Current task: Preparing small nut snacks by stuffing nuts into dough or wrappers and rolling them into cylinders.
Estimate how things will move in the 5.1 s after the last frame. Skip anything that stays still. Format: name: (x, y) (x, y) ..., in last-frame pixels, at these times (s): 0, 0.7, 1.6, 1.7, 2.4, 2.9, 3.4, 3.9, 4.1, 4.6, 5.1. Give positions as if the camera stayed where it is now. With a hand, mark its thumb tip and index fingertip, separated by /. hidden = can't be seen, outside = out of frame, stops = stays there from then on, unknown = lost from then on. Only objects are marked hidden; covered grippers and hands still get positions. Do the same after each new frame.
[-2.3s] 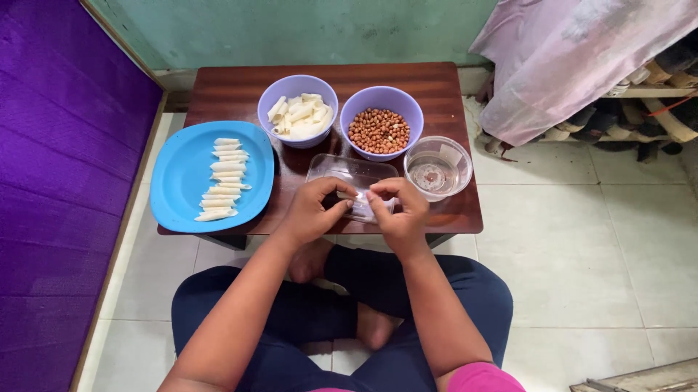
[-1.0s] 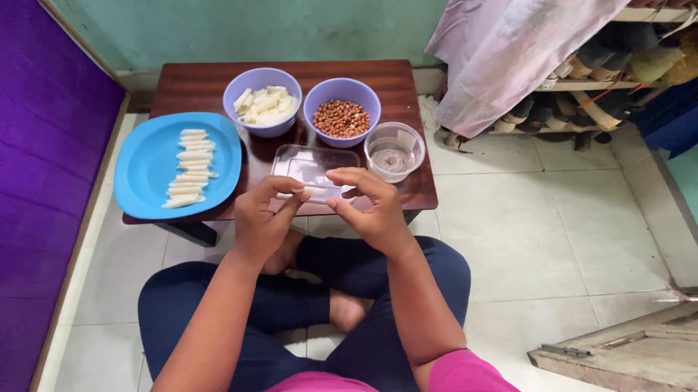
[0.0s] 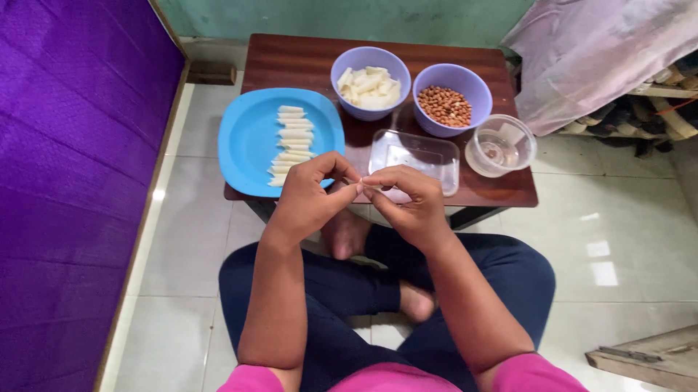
small white rolled wrapper: (296, 134) (296, 134) (296, 134) (296, 134) (296, 134) (296, 134) (295, 127) (309, 140) (312, 144) (347, 168) (382, 197)
left hand: (356, 189)/(358, 182) (288, 167)/(287, 162) (293, 177)/(292, 176) (293, 174)/(293, 174) (279, 150)/(282, 130) (282, 153)/(286, 134) (278, 144)/(284, 125) (292, 146)/(293, 120) (308, 156)/(296, 120) (351, 184)/(345, 150) (392, 209)/(378, 179)
right hand: (362, 190)/(363, 184) (299, 162)/(297, 163) (304, 174)/(312, 175) (305, 169)/(312, 171) (322, 137)/(318, 129) (320, 137)/(312, 126) (310, 137)/(305, 126) (311, 150)/(309, 142) (320, 158)/(314, 156) (348, 176)/(343, 189) (384, 204)/(384, 212)

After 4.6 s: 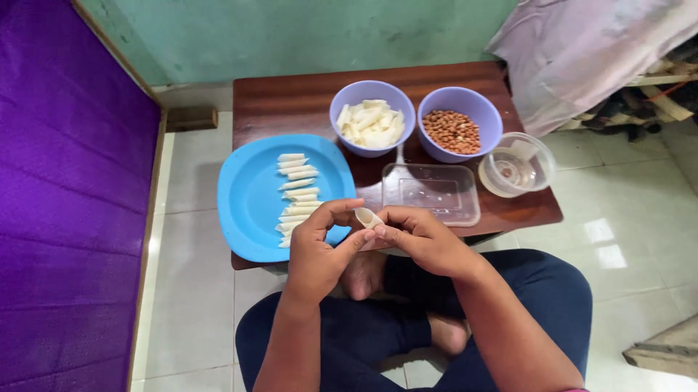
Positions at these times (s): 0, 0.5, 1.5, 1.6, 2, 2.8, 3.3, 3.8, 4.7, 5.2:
small white rolled wrapper: (369, 219) (409, 244) (454, 305) (459, 298) (462, 219) (438, 181) (424, 198) (419, 197) (421, 194) (425, 195)
left hand: (375, 236)/(363, 200) (424, 256)/(401, 224) (452, 316)/(438, 283) (461, 313)/(446, 278) (468, 231)/(450, 207) (423, 189)/(424, 169) (418, 195)/(414, 176) (415, 191)/(410, 180) (408, 190)/(405, 182) (412, 195)/(417, 180)
right hand: (371, 227)/(366, 242) (413, 252)/(414, 259) (458, 324)/(462, 311) (458, 316)/(464, 301) (457, 233)/(465, 223) (449, 181)/(453, 170) (435, 198)/(432, 185) (430, 197)/(428, 189) stops

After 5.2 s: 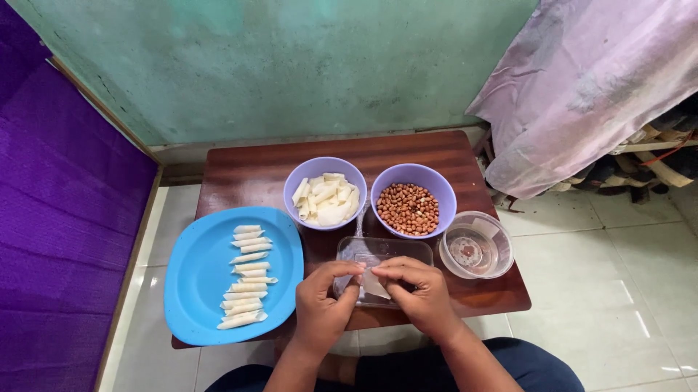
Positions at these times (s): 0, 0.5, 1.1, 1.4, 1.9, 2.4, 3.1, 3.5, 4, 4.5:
left hand: (358, 284)/(360, 270) (361, 292)/(366, 278) (358, 280)/(358, 270) (359, 283)/(360, 273) (364, 284)/(365, 273) (364, 283)/(368, 280) (367, 285)/(368, 282) (368, 285)/(367, 277) stops

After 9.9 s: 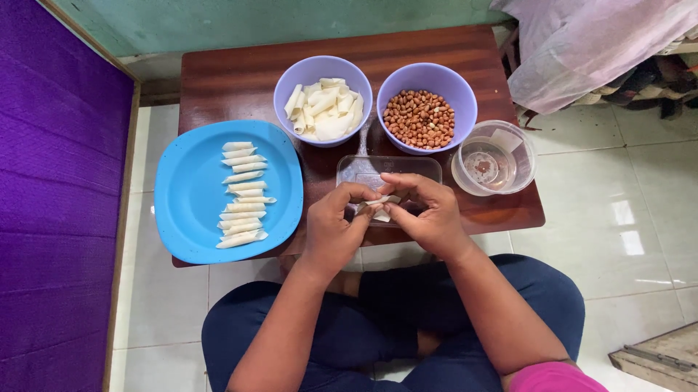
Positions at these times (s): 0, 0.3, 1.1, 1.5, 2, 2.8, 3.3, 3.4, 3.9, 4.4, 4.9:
left hand: (377, 207)/(375, 202) (376, 208)/(374, 203) (378, 208)/(378, 212) (375, 207)/(378, 212) (377, 209)/(381, 200) (374, 206)/(377, 195) (378, 208)/(376, 192) (381, 206)/(377, 190) (381, 205)/(375, 188) (384, 210)/(377, 187) (381, 214)/(379, 192)
right hand: (384, 206)/(383, 178) (385, 206)/(383, 176) (378, 209)/(379, 176) (379, 209)/(379, 189) (379, 206)/(380, 193) (380, 202)/(384, 190) (381, 204)/(385, 191) (380, 203)/(385, 192) (378, 205)/(384, 197) (381, 207)/(382, 204) (382, 208)/(381, 207)

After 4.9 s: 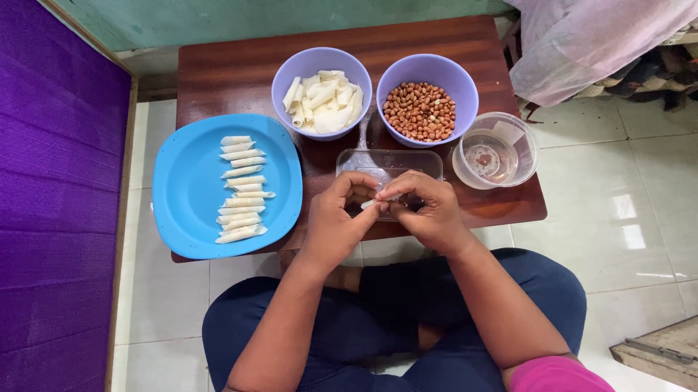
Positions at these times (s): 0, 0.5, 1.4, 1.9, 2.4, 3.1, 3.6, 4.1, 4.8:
left hand: (382, 209)/(379, 186) (383, 205)/(371, 191) (379, 203)/(379, 188) (383, 203)/(376, 179) (383, 206)/(372, 178) (382, 208)/(376, 184) (380, 207)/(376, 187) (386, 208)/(374, 183) (384, 204)/(364, 179)
right hand: (383, 203)/(382, 201) (382, 200)/(381, 181) (380, 201)/(383, 181) (382, 198)/(385, 192) (381, 204)/(387, 198) (388, 208)/(389, 207) (387, 204)/(387, 207) (395, 206)/(398, 206) (390, 201)/(389, 191)

